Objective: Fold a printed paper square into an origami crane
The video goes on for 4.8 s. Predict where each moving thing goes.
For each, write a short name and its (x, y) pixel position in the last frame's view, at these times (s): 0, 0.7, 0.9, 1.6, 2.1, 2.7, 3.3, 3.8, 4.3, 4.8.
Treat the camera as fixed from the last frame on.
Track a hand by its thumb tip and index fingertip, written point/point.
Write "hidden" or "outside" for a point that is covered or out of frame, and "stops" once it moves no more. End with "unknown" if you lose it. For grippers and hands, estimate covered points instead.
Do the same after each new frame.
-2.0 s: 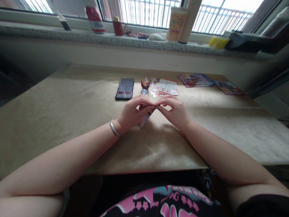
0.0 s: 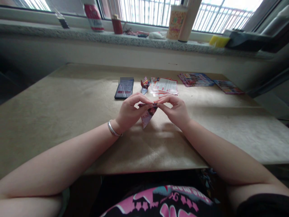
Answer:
colorful printed origami paper: (149, 112) (154, 108) (154, 108) (154, 107) (154, 106) (153, 105) (153, 99) (155, 105) stops
left hand: (153, 106)/(150, 106) (154, 105)/(151, 105) (154, 105)/(151, 106) (154, 105)/(151, 106) (153, 104)/(150, 105) (154, 105)/(150, 105) (155, 105)/(149, 107) (156, 107)/(151, 108) (157, 109)/(155, 108) (152, 106)/(157, 101)
right hand: (156, 104)/(158, 106) (157, 104)/(157, 106) (157, 105)/(156, 106) (159, 104)/(158, 106) (160, 105)/(159, 106) (159, 105)/(157, 105) (158, 107)/(160, 105) (159, 107)/(161, 111) (161, 107)/(164, 112) (159, 104)/(160, 107)

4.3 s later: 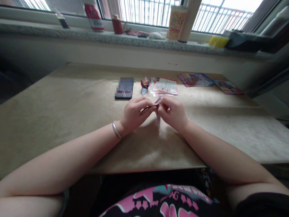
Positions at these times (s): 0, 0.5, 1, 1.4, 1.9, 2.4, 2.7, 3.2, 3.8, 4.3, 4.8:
colorful printed origami paper: (157, 107) (157, 106) (156, 92) (157, 102) (153, 110) (156, 101) (156, 101) (155, 103) (157, 106) (157, 104) (156, 102)
left hand: (157, 109)/(155, 109) (153, 106)/(157, 101) (147, 100)/(152, 98) (148, 107)/(155, 110) (150, 109)/(158, 98) (148, 106)/(152, 90) (149, 111)/(153, 107) (151, 115)/(156, 114) (156, 128)/(155, 115) (154, 118)/(155, 115) (154, 118)/(154, 115)
right hand: (161, 107)/(164, 112) (159, 104)/(160, 107) (165, 96)/(167, 98) (164, 97)/(165, 94) (158, 109)/(160, 108) (163, 106)/(163, 106) (163, 108)/(162, 110) (165, 110)/(163, 112) (165, 116)/(162, 116) (164, 116)/(162, 115) (159, 111)/(162, 112)

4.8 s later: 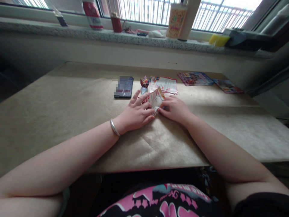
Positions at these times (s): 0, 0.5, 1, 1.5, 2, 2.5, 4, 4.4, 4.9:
colorful printed origami paper: (155, 101) (155, 100) (155, 99) (156, 100) (155, 101) (154, 100) (152, 105) stops
left hand: (154, 117)/(154, 114) (153, 114)/(154, 112) (153, 114)/(154, 113) (152, 115)/(156, 112) (151, 115)/(157, 111) (151, 115)/(156, 112) (151, 113)/(155, 95) (151, 114)/(156, 96) (152, 118)/(154, 94)
right hand: (159, 110)/(161, 111) (162, 104)/(162, 103) (161, 103)/(164, 99) (162, 102)/(166, 101) (162, 99)/(167, 95) (159, 101)/(160, 101) (159, 107)/(159, 109) (157, 109)/(160, 111) (158, 107)/(157, 108)

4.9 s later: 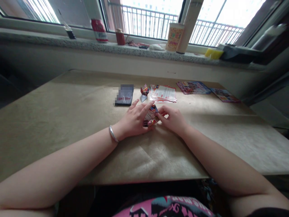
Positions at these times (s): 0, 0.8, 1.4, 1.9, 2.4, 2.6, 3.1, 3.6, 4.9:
colorful printed origami paper: (151, 115) (149, 114) (148, 110) (147, 110) (148, 110) (148, 110) (148, 111) (148, 111) (148, 108)
left hand: (152, 126)/(154, 102) (154, 119)/(151, 111) (151, 115)/(149, 106) (150, 115)/(149, 104) (150, 114)/(147, 113) (151, 114)/(146, 114) (151, 112)/(149, 112) (150, 112)/(149, 111) (148, 110)/(150, 110)
right hand: (157, 115)/(157, 116) (156, 117)/(154, 113) (154, 116)/(154, 110) (153, 115)/(153, 111) (153, 116)/(153, 112) (153, 116)/(153, 112) (152, 115)/(151, 112) (152, 114)/(152, 113) (155, 113)/(153, 111)

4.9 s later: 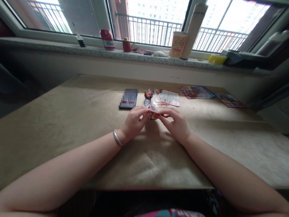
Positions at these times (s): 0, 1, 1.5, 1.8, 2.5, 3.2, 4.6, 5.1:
left hand: (152, 114)/(155, 114) (154, 116)/(153, 116) (153, 116)/(154, 117) (153, 116)/(153, 116) (155, 116)/(153, 117) (156, 119)/(154, 118) (157, 119)/(152, 120) (155, 116)/(151, 117)
right hand: (160, 118)/(158, 115) (159, 118)/(158, 117) (160, 116)/(159, 117) (160, 116)/(159, 117) (160, 116)/(159, 115) (157, 119)/(157, 120) (162, 117)/(161, 119) (165, 114)/(164, 114)

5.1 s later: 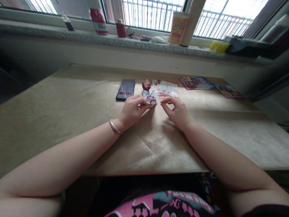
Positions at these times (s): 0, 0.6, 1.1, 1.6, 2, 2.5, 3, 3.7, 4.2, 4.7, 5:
colorful printed origami paper: (152, 100) (153, 100) (154, 98) (154, 97) (157, 101) (157, 101) (156, 102) (155, 107) (154, 106) stops
left hand: (153, 106)/(148, 107) (155, 108)/(149, 109) (154, 109)/(151, 107) (147, 103)/(149, 103) (148, 109)/(153, 115) (147, 111)/(152, 111) (149, 112)/(154, 112) (151, 116)/(150, 116) (154, 118)/(154, 116) (153, 118)/(152, 117) (157, 129)/(153, 118)
right hand: (162, 104)/(162, 104) (161, 106)/(159, 106) (159, 108)/(157, 108) (161, 106)/(160, 106) (161, 104)/(167, 89) (165, 107)/(165, 107) (165, 108)/(165, 109) (162, 114)/(161, 115) (163, 114)/(162, 113) (161, 113)/(160, 112) (161, 114)/(161, 114)

